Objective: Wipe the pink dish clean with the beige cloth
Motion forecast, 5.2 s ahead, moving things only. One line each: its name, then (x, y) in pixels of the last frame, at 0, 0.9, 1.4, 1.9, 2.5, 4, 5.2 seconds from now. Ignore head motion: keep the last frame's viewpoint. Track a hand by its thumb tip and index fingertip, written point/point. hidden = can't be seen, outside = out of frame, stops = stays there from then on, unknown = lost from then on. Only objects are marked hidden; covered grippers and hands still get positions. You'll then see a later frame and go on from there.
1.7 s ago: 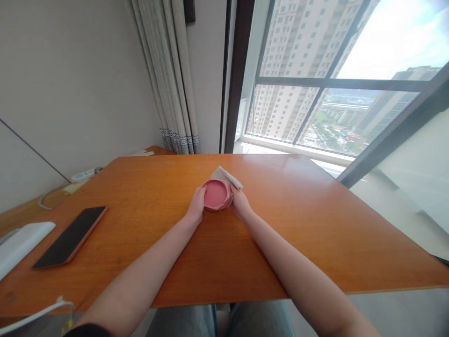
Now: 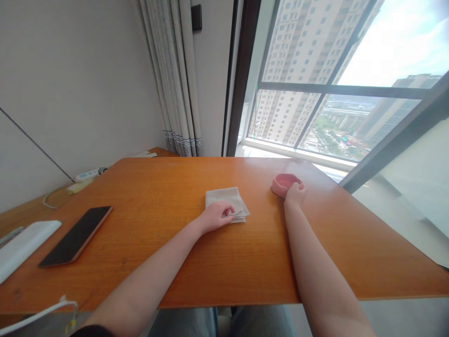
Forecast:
beige cloth: (227, 203) (222, 196) (227, 202) (226, 202) (225, 190) (217, 194) (215, 196)
left hand: (234, 218)/(233, 216) (221, 193)/(218, 195) (222, 193)/(221, 198) (227, 204)/(225, 203) (200, 188)/(198, 188) (212, 194)/(211, 195) (220, 208)/(223, 204)
right hand: (296, 184)/(297, 182) (230, 194)/(227, 186) (239, 186)/(236, 183) (244, 183)/(240, 180) (241, 198)/(238, 194) (248, 190)/(241, 189) (245, 191)/(240, 186)

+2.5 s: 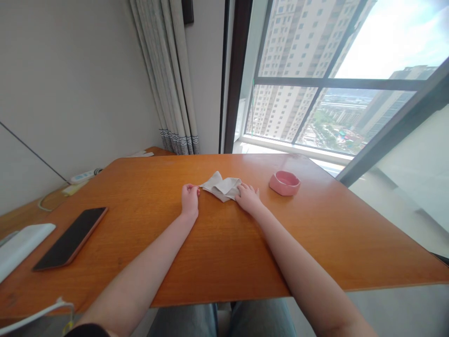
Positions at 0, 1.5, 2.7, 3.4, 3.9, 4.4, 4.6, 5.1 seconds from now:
beige cloth: (221, 187) (213, 192) (211, 194) (213, 194) (214, 194) (214, 194) (216, 197) (217, 199)
left hand: (197, 187)/(194, 187) (208, 192)/(208, 194) (217, 206)/(220, 201) (213, 203)/(219, 192) (201, 204)/(215, 192) (221, 207)/(224, 195) (220, 200)/(220, 190) (213, 198)/(209, 188)
right hand: (238, 196)/(236, 192) (245, 187)/(238, 186) (241, 188)/(237, 183) (245, 191)/(237, 188) (246, 192)/(239, 189) (224, 196)/(228, 187) (226, 200)/(228, 190) (230, 192)/(237, 183)

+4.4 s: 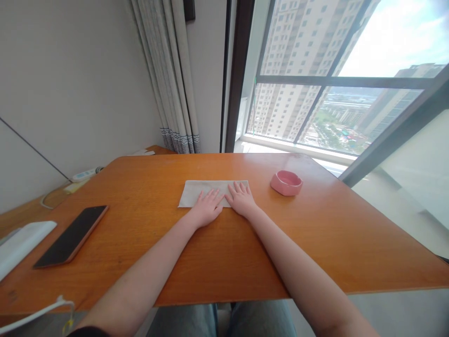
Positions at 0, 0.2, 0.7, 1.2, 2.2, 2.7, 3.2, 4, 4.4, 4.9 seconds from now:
beige cloth: (215, 193) (216, 197) (218, 199) (217, 195) (203, 188) (206, 190) (206, 191) (213, 193) (216, 196) (220, 196)
left hand: (222, 206)/(224, 195) (221, 200)/(220, 189) (214, 197)/(210, 187) (196, 191)/(192, 194) (176, 187)/(167, 177) (189, 184)/(191, 174) (213, 198)/(218, 191) (213, 195)/(210, 187) stops
right hand: (225, 196)/(228, 186) (227, 199)/(229, 189) (231, 192)/(238, 183) (237, 189)/(246, 181) (230, 193)/(231, 186) (223, 197)/(225, 189) (218, 202)/(219, 192) (234, 187)/(230, 177) (219, 200)/(221, 190) (222, 201)/(225, 189)

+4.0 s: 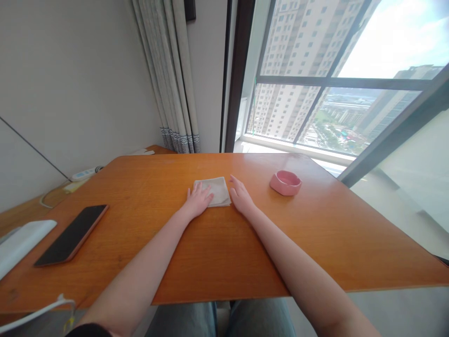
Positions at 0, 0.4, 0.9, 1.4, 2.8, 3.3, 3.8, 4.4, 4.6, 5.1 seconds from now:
pink faceted dish: (286, 183) (286, 183) (286, 183) (286, 183) (286, 183) (286, 183) (286, 181) (215, 189) (190, 179) (153, 179)
beige cloth: (213, 192) (216, 195) (219, 196) (294, 220) (317, 223) stops
left hand: (213, 195)/(210, 187) (217, 198)/(212, 187) (215, 195)/(212, 186) (216, 199)/(212, 188) (219, 208)/(225, 206) (225, 205)/(226, 206) (225, 204)/(226, 206) (216, 204)/(214, 200) (194, 194)/(190, 190) (164, 187)/(159, 184)
right hand: (233, 187)/(229, 176) (219, 200)/(221, 189) (221, 200)/(225, 189) (303, 224)/(300, 212) (220, 203)/(209, 196) (238, 184)/(237, 170) (274, 183)/(277, 180) (213, 202)/(211, 194) (223, 192)/(225, 174) (226, 189)/(225, 179)

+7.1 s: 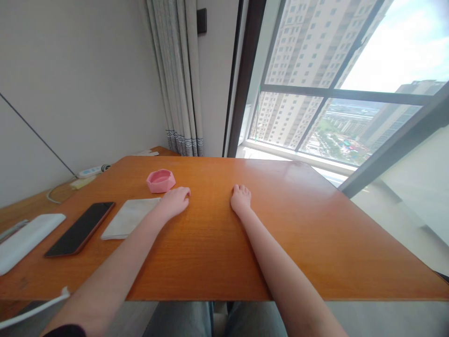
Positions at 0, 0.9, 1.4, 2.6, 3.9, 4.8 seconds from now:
pink faceted dish: (161, 182) (161, 182) (161, 182) (225, 188) (225, 194) (226, 195)
beige cloth: (133, 218) (133, 218) (133, 218) (133, 218) hidden (248, 173)
left hand: (184, 201)/(189, 200) (229, 198)/(231, 192) (225, 195)/(230, 188) (231, 198)/(228, 200) unknown
right hand: (238, 193)/(234, 191) (230, 194)/(227, 193) (230, 196)/(227, 193) (231, 187)/(231, 177) (238, 189)/(231, 185) (248, 174)/(243, 170)

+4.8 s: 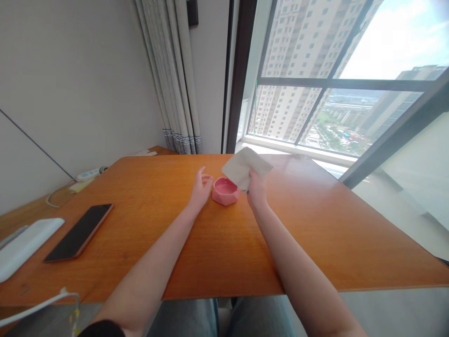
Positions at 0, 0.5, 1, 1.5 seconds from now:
pink faceted dish: (225, 191) (222, 191) (214, 183) (216, 185)
beige cloth: (246, 168) (227, 190) (218, 189) (226, 188)
left hand: (212, 178)/(205, 168) (214, 185)/(218, 187) (207, 182)/(208, 178) (216, 186)/(210, 180)
right hand: (246, 170)/(241, 166) (219, 201)/(223, 197) (212, 200)/(214, 200) (221, 197)/(221, 198)

